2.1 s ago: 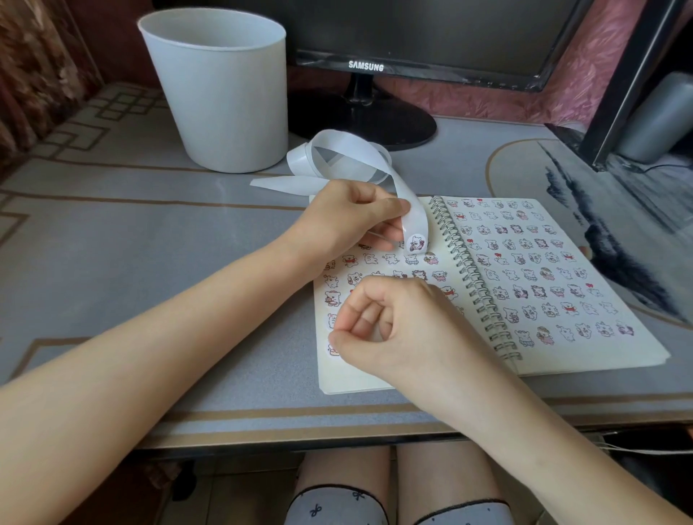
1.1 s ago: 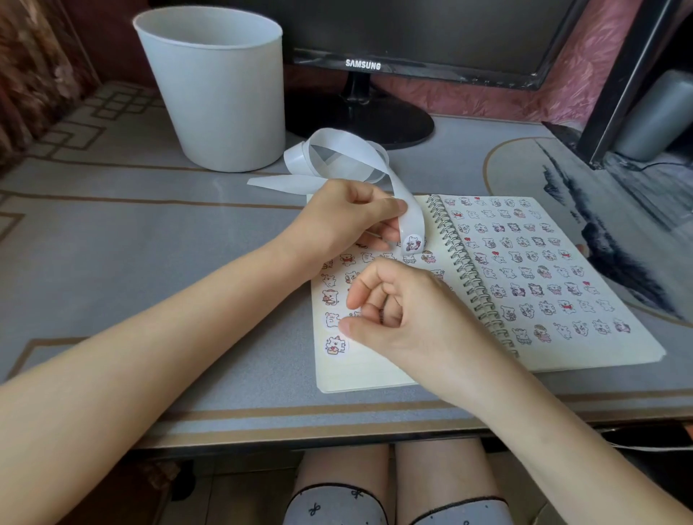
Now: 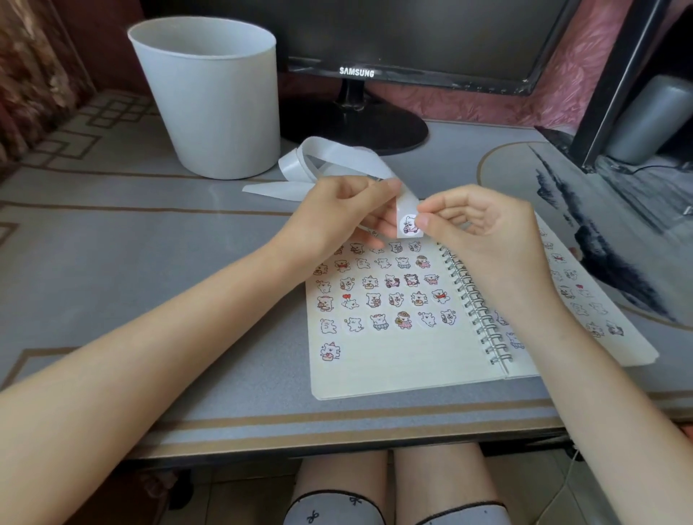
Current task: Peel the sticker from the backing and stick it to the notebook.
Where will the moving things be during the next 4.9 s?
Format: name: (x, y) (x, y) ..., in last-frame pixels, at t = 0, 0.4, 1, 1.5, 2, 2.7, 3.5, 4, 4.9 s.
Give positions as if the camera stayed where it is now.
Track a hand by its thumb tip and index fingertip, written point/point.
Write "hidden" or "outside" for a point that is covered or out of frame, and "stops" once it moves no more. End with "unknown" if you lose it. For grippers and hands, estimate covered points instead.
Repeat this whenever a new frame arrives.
white backing paper strip: (355, 161) (353, 168) (355, 163) (349, 174) (347, 169) (349, 174) stops
round cartoon cat sticker: (410, 224) (413, 224) (414, 221) (415, 222) (415, 225) (413, 222) (358, 347) (357, 350) (355, 352)
left hand: (398, 186)/(400, 212) (406, 209)/(407, 219) (405, 205)/(410, 219) (406, 207)/(414, 220) (405, 209)/(412, 222) (396, 212)/(399, 226) (396, 214)/(397, 229) stops
right hand: (414, 219)/(418, 208) (415, 220)/(418, 211) (416, 218)/(419, 206) (416, 220)/(420, 209) (416, 222)/(417, 214) (415, 220)/(420, 222) (352, 344)/(356, 338) (350, 346)/(355, 344) (345, 345)/(353, 340)

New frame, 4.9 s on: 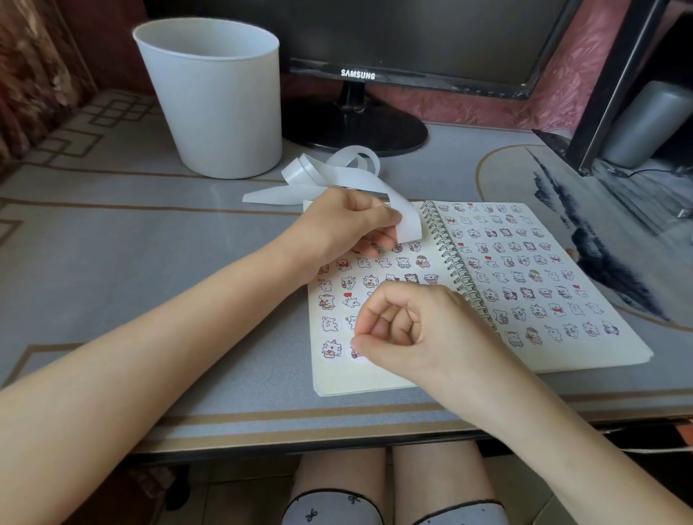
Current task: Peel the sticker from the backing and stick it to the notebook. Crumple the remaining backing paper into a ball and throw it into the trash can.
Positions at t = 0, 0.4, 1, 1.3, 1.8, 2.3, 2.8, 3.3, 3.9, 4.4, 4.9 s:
white backing paper strip: (350, 178) (349, 178) (347, 174) (353, 169) (351, 164) (347, 140) (336, 134) (298, 102) (315, 133) (319, 140) (323, 147)
left hand: (398, 217)/(396, 230) (397, 217)/(398, 231) (395, 208)/(390, 231) (399, 201)/(397, 218) (345, 204)/(336, 159) (352, 156)/(338, 123) (327, 113)/(316, 139) (312, 85)/(314, 97) (324, 97)/(330, 135) (304, 93)/(292, 149) (293, 135)/(306, 93)
right hand: (347, 342)/(354, 338) (347, 332)/(358, 322) (421, 210)/(415, 170) (406, 206)/(396, 183) (388, 158)/(390, 153) (342, 158)/(346, 151) (331, 136)/(328, 96) (324, 124)/(302, 111) (320, 152)/(329, 148) (335, 146)/(326, 124) (301, 186)/(305, 111)

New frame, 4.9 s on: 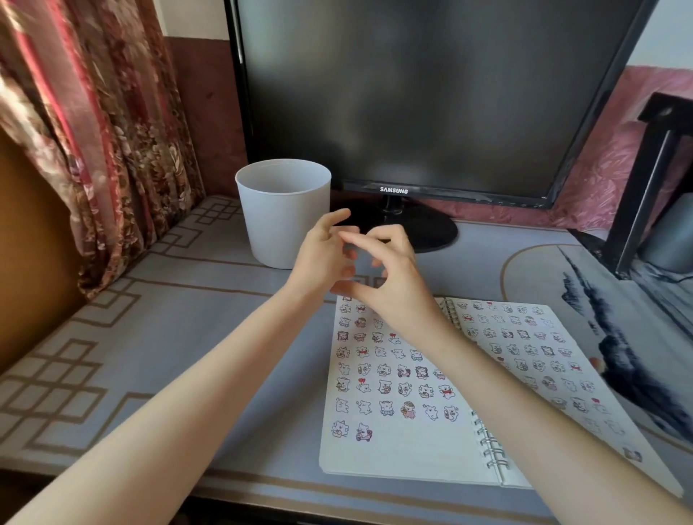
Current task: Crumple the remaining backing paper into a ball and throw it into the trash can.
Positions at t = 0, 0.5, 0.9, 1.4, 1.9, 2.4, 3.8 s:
white backing paper strip: (353, 255) (356, 260) (356, 243) (349, 251) (353, 248) (349, 250) (324, 243)
left hand: (332, 244)/(346, 213) (345, 219)/(359, 218) (346, 220)/(355, 215) (347, 224)/(356, 207) (356, 231)/(352, 239) (334, 221)/(364, 244) (326, 237)/(326, 231)
right hand: (333, 285)/(340, 231) (344, 264)/(340, 250) (367, 247)/(360, 253) (339, 267)/(337, 252) (356, 253)/(365, 219) (356, 247)/(353, 241) (332, 246)/(328, 238)

